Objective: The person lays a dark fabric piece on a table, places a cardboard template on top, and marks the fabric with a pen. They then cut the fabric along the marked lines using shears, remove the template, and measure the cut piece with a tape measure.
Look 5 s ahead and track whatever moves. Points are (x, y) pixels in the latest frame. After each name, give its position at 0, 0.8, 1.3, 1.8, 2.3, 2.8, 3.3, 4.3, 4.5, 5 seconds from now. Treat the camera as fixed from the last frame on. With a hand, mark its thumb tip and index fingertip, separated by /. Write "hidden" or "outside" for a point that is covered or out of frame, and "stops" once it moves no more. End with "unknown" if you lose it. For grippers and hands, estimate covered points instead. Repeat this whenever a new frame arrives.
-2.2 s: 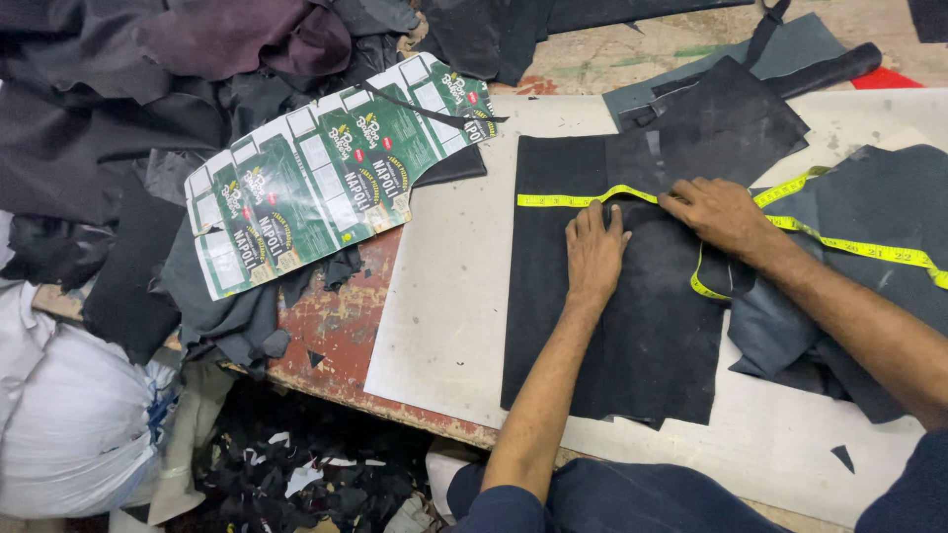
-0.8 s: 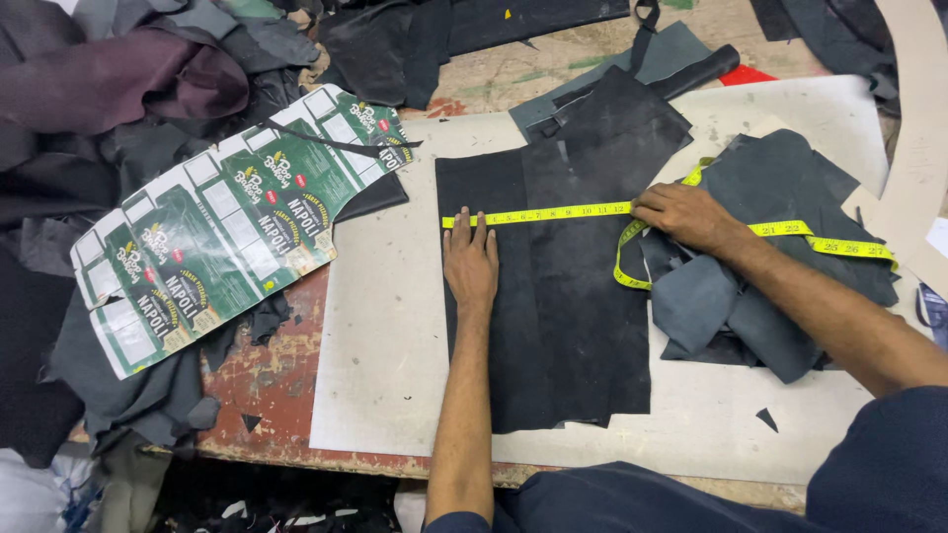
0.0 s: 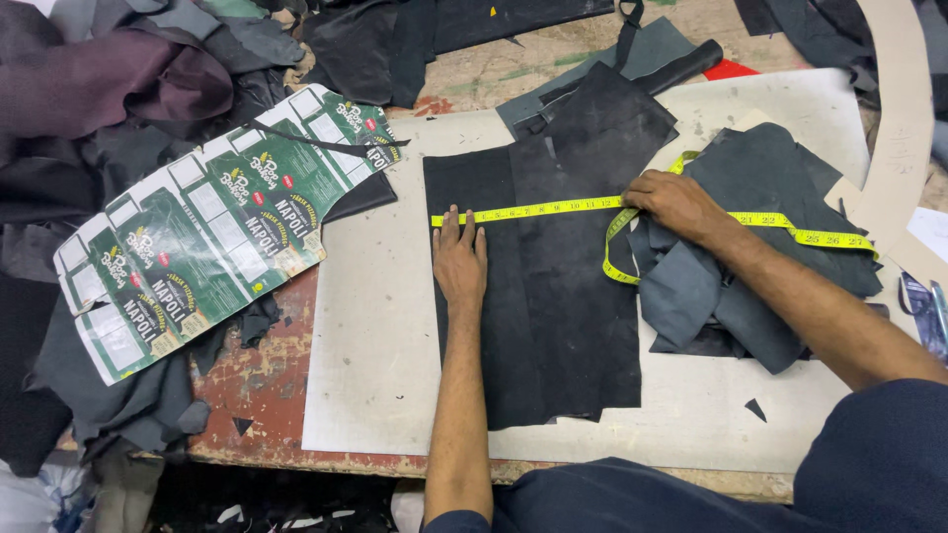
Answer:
left hand: (480, 231)/(468, 213) (479, 228)/(467, 209) (480, 228)/(468, 207) (484, 233)/(457, 213) (461, 234)/(451, 216) (514, 261)/(500, 244) (513, 244)/(514, 231) (523, 175)/(521, 171) (522, 177)/(521, 172) (543, 188)/(522, 175)
right hand: (639, 208)/(626, 201) (663, 209)/(635, 201) (660, 207)/(635, 199) (667, 209)/(634, 195) (666, 211)/(634, 196) (652, 209)/(636, 199) (566, 252)/(557, 239) (571, 272)/(574, 258) (575, 261)/(575, 242) (540, 276)/(547, 245)

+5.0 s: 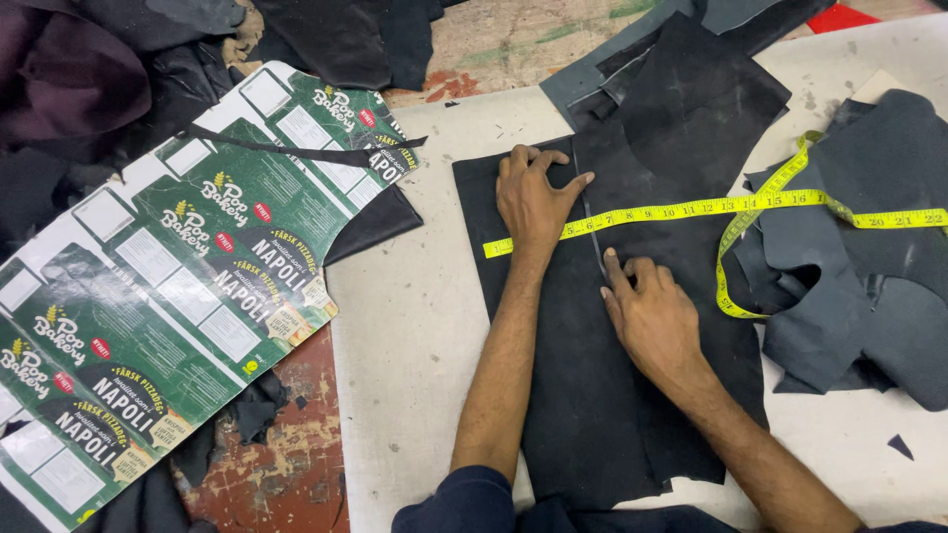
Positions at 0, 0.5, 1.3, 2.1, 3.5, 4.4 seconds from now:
yellow tape measure: (735, 204) (735, 204) (735, 204) (708, 207) (735, 206) (723, 206)
left hand: (591, 178)/(561, 163) (573, 168)/(562, 158) (593, 181)/(547, 135) (496, 244)/(479, 219) (469, 255)/(457, 235) (584, 231)/(604, 195)
right hand: (603, 293)/(608, 255) (615, 291)/(613, 269) (607, 282)/(608, 240) (604, 282)/(597, 222) (640, 256)/(660, 216) (732, 255)/(714, 210)

